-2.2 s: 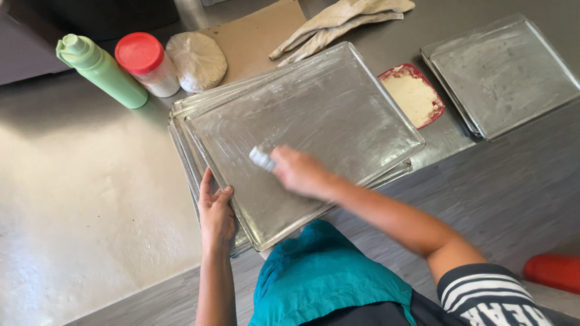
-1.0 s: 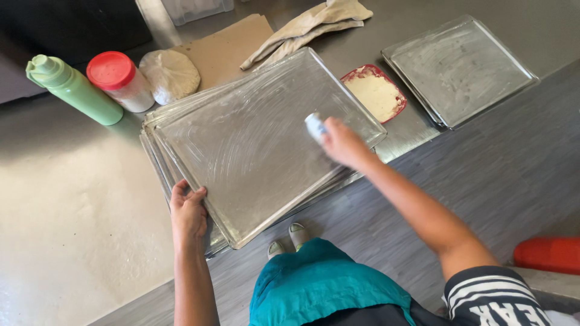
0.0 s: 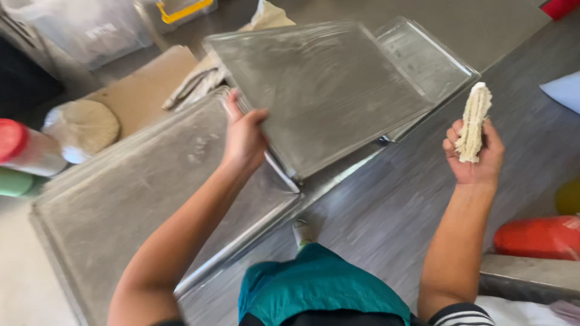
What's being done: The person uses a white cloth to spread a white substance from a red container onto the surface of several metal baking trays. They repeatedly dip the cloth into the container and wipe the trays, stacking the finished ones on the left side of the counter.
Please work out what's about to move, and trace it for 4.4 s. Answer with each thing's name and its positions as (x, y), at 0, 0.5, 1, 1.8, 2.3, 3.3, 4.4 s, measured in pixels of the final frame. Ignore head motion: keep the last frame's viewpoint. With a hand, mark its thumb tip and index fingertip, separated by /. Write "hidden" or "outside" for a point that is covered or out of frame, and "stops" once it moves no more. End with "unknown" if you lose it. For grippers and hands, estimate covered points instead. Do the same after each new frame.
white greasing cloth: (473, 122) (476, 119) (306, 97) (226, 93) (120, 167) (104, 280) (119, 233)
metal baking tray: (317, 95) (407, 74) (395, 68) stops
metal baking tray: (159, 213) (159, 213) (159, 213) (198, 188) (198, 195) (185, 192) (189, 193)
left hand: (264, 119)/(242, 92) (373, 101)/(353, 91) (233, 110)/(227, 89) (125, 281)/(87, 271) (115, 289)/(88, 274) (114, 315)/(100, 317) (121, 318)/(103, 299)
right hand: (487, 121)/(471, 125) (490, 116)/(474, 111) (319, 106)/(317, 94) (232, 99)/(234, 85) (138, 176)/(135, 167) (118, 289)/(118, 277) (136, 241)/(141, 229)

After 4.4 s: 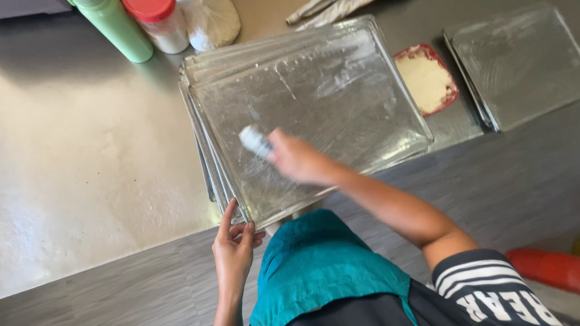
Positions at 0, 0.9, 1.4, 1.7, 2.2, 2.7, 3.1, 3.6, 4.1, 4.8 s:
white greasing cloth: (256, 142) (230, 124) (390, 91) (287, 113) (377, 106) (234, 152) (343, 122) (491, 91) outside (486, 70)
metal baking tray: (308, 125) (308, 127) (296, 124) (303, 122) (304, 123) (306, 118) (301, 116) (309, 108) (519, 53) (526, 69)
left hand: (251, 223)/(231, 200) (249, 225)/(231, 200) (251, 223)/(233, 199) (253, 221)/(237, 198) (249, 222)/(233, 200) (251, 219)/(235, 197) (248, 217)/(235, 206) (257, 210)/(246, 176) (513, 129)/(511, 103) (453, 142)/(444, 131)
right hand: (272, 155)/(277, 145) (249, 132)/(243, 123) (393, 102)/(399, 97) (299, 132)/(303, 125) (382, 124)/(388, 113) (254, 166)/(248, 153) (354, 139)/(359, 132) (495, 91)/(501, 89) outside (489, 76)/(495, 69)

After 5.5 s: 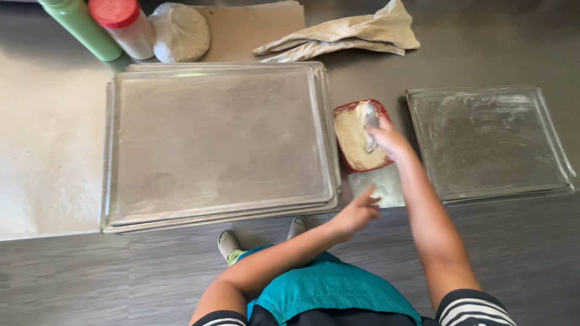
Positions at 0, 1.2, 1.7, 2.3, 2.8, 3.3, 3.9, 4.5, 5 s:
white greasing cloth: (368, 123) (133, 89) (244, 82) (212, 84) (119, 90) (120, 181) (204, 143) (170, 146) (263, 75)
metal baking tray: (220, 145) (190, 142) (187, 139) (189, 144) (180, 146) (183, 139) (193, 140) (189, 142) (187, 147)
left hand: (377, 215)/(375, 183) (112, 187)/(104, 159) (103, 202)/(85, 181) (107, 218)/(100, 194) (105, 219)/(98, 193) (104, 216)/(95, 190) (112, 206)/(92, 172) (111, 206)/(100, 171) (108, 207)/(98, 170)
right hand: (367, 127)/(367, 119) (146, 105)/(144, 95) (251, 93)/(257, 87) (228, 104)/(227, 92) (139, 100)/(132, 90) (139, 190)/(132, 182) (214, 160)/(218, 151) (178, 168)/(180, 157) (260, 88)/(263, 78)

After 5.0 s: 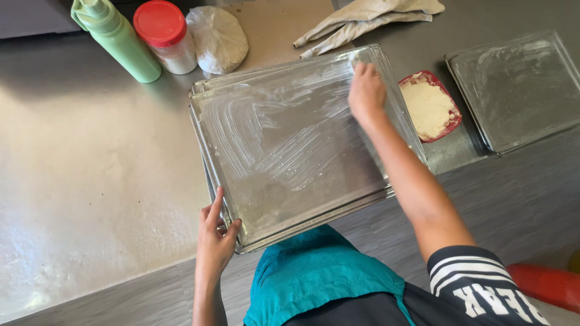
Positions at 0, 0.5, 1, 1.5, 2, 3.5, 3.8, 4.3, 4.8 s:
white greasing cloth: (360, 62) (249, 174) (384, 123) (243, 190) (384, 117) (247, 218) (301, 175) (406, 113) (399, 111)
metal baking tray: (306, 149) (306, 142) (309, 143) (309, 135) (310, 138) (310, 137) (306, 142) (302, 140) (296, 133)
left hand: (237, 223)/(218, 188) (241, 219)/(223, 185) (249, 218)/(230, 186) (254, 222)/(230, 184) (248, 223)/(223, 189) (246, 238)/(228, 211) (246, 238)/(219, 208) (243, 230)/(228, 200) (240, 191)/(228, 199)
right hand: (355, 76)/(359, 65) (262, 190)/(264, 176) (386, 137)/(393, 133) (253, 208)/(259, 194) (386, 131)/(397, 121) (273, 220)/(256, 209) (317, 189)/(319, 179) (404, 126)/(418, 120) (399, 127)/(412, 121)

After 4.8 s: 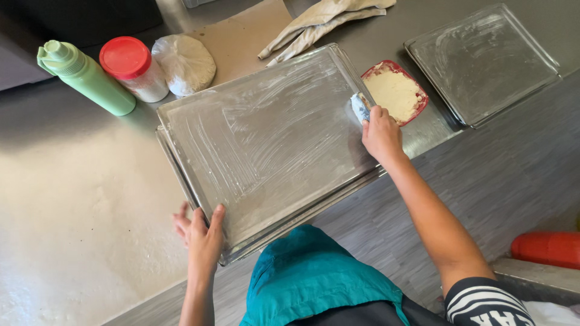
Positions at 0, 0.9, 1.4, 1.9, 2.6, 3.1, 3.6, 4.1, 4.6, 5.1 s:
white greasing cloth: (361, 109) (420, 111) outside (577, 74) (397, 81) (344, 69) (248, 101) (179, 155) (223, 181) (212, 181)
metal baking tray: (272, 147) (284, 137) (477, 44) (491, 70) (487, 65) stops
metal baking tray: hidden hidden (327, 145) (327, 145) (327, 145) (286, 151) (276, 156) (272, 155) (278, 157) (287, 149)
left hand: (220, 212)/(211, 222) (236, 224)/(228, 179) (474, 92)/(459, 62) (468, 112)/(453, 91) (263, 184)/(256, 166) (225, 226)/(207, 215) (217, 230)/(201, 215) (216, 230)/(201, 216) (217, 229)/(203, 213) (214, 207)/(213, 211)
right hand: (364, 123)/(375, 116) (434, 121)/(422, 100) outside outside/(578, 69) (403, 95)/(406, 82) (351, 81)/(359, 71) (267, 113)/(266, 106) (203, 158)/(196, 150) (238, 191)/(241, 179) (224, 193)/(229, 181)

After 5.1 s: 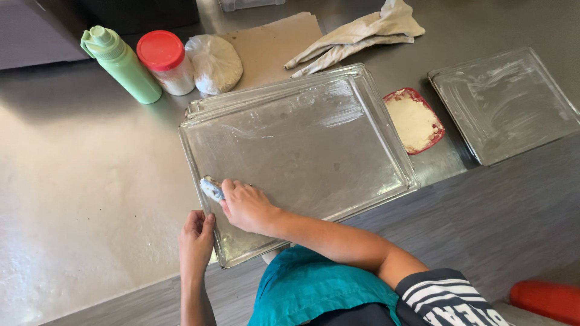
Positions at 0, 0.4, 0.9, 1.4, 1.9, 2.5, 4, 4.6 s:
white greasing cloth: (213, 189) (292, 151) (349, 92) (226, 168) (283, 121) (278, 104) (268, 203) (303, 135)
metal baking tray: (292, 168) (285, 168) (279, 170) (283, 170) (282, 175) (287, 177) (299, 165) (302, 166)
left hand: (210, 215)/(209, 219) (206, 216)/(204, 221) (205, 221)/(201, 224) (205, 220)/(200, 225) (202, 223)/(198, 229) (208, 234)/(191, 203) (221, 226)/(214, 204) (228, 232)/(214, 205)
right hand: (223, 203)/(230, 192) (300, 161)/(309, 155) (352, 104)/(360, 97) (239, 188)/(239, 176) (291, 139)/(295, 122) (289, 118)/(290, 107) (280, 220)/(283, 212) (306, 154)/(312, 146)

